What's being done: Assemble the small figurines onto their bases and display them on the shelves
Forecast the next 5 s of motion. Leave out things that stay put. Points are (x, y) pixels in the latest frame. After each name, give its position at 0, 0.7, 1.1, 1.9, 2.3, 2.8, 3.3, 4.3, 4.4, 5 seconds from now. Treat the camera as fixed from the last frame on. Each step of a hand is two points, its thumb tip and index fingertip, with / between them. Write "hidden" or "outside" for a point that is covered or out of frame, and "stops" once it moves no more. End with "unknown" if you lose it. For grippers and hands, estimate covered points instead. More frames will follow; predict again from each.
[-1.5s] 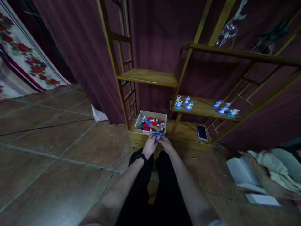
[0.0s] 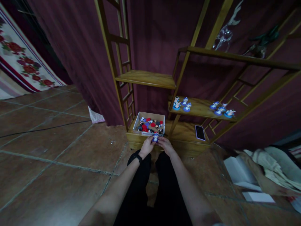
purple and white duck figurine with base: (156, 137) (159, 139) (161, 141) (161, 142) (160, 141) (157, 139) stops

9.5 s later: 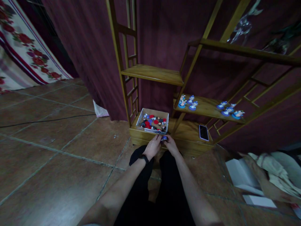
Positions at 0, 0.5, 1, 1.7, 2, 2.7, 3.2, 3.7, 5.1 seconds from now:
purple and white duck figurine with base: (164, 138) (161, 134) (162, 135) (192, 123) (195, 115) (199, 100) stops
left hand: (159, 144)/(163, 138) (162, 139)/(161, 137) (161, 140)/(161, 137) (162, 138)/(158, 128) (160, 137)/(157, 128) (160, 136)/(157, 129) (159, 136)/(158, 131) (159, 136)/(158, 130) (151, 131)/(149, 126)
right hand: (163, 141)/(162, 137) (163, 137)/(162, 136) (161, 138)/(161, 135) (187, 127)/(187, 126) unknown

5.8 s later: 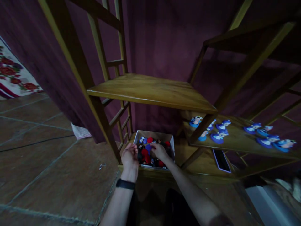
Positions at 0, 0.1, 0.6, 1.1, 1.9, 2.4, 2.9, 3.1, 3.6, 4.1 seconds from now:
purple and white duck figurine: (145, 141) (145, 141) (145, 141) (145, 141) (152, 143) (158, 144) stops
round purple base: (148, 148) (148, 148) (150, 148) (138, 144) (137, 144) (153, 145) stops
left hand: (134, 149)/(131, 145) (134, 146)/(131, 142) (139, 145)/(138, 143) (140, 147)/(138, 144) (138, 146)/(136, 144) (154, 148)/(152, 145) (156, 147)/(155, 146) stops
right hand: (152, 150)/(148, 147) (151, 150)/(145, 146) (152, 149)/(151, 146) (149, 143)/(145, 141) (153, 143)/(152, 141) (159, 146)/(159, 143) (162, 147)/(161, 144) (160, 146)/(160, 142) stops

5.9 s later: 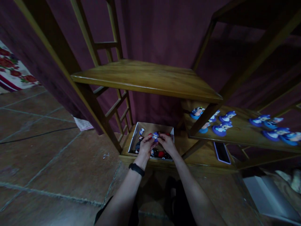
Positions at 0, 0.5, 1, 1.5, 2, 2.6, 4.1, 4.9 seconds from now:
purple and white duck figurine: (156, 136) (157, 136) (155, 137) (155, 137) (154, 137) (170, 163) (176, 185) (165, 178)
round purple base: (155, 140) (156, 139) (155, 141) (154, 141) (153, 143) (165, 170) (172, 189) (164, 185)
left hand: (156, 138)/(153, 137) (158, 139)/(155, 139) (153, 138)/(153, 139) (152, 140)/(151, 139) (152, 141)/(151, 140) (167, 176)/(165, 163) (169, 199)/(170, 187) (162, 180)/(161, 179)
right hand: (158, 139)/(156, 137) (158, 140)/(156, 139) (158, 139)/(156, 138) (158, 139)/(157, 139) (157, 140)/(157, 140) (169, 173)/(168, 165) (173, 193)/(173, 181) (168, 184)/(168, 181)

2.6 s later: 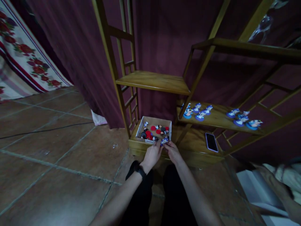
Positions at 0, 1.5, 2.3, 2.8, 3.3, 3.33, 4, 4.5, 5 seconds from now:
purple and white duck figurine: (165, 140) (168, 151) (161, 150) stops
round purple base: (162, 144) (165, 154) (160, 154) stops
left hand: (163, 147)/(162, 140) (163, 159)/(164, 153) (159, 151)/(159, 151) stops
right hand: (164, 145)/(164, 142) (166, 156)/(166, 151) (163, 152)/(164, 152) (161, 152)/(163, 153) (161, 152)/(163, 153) (162, 152)/(163, 153) (162, 154)/(164, 154) stops

